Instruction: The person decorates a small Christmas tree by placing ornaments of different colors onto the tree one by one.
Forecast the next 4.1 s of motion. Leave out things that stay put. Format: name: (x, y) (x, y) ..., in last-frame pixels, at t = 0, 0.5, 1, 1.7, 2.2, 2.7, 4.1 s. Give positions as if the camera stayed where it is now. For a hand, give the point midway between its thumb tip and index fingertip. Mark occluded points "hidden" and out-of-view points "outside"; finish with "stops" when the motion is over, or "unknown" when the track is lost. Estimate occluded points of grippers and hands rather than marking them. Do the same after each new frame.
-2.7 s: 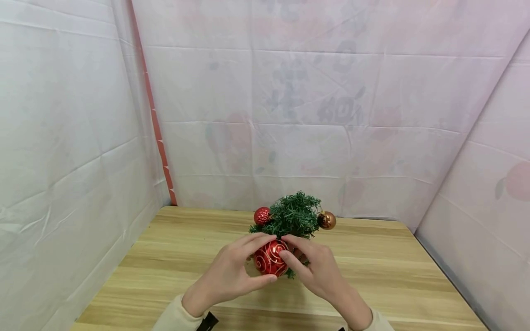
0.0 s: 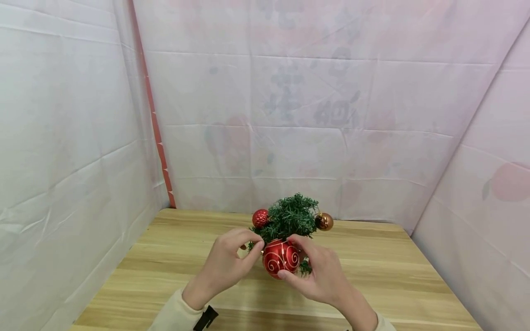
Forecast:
large red ornament with gold swirls: (281, 258) (278, 262) (275, 264) (273, 266) (268, 270) (274, 282) (293, 278)
left hand: (268, 247) (271, 246) (276, 244) (277, 243) (280, 247) (285, 256) (290, 249)
right hand: (287, 259) (288, 265) (287, 268) (285, 271) (286, 263) (283, 260) (298, 251)

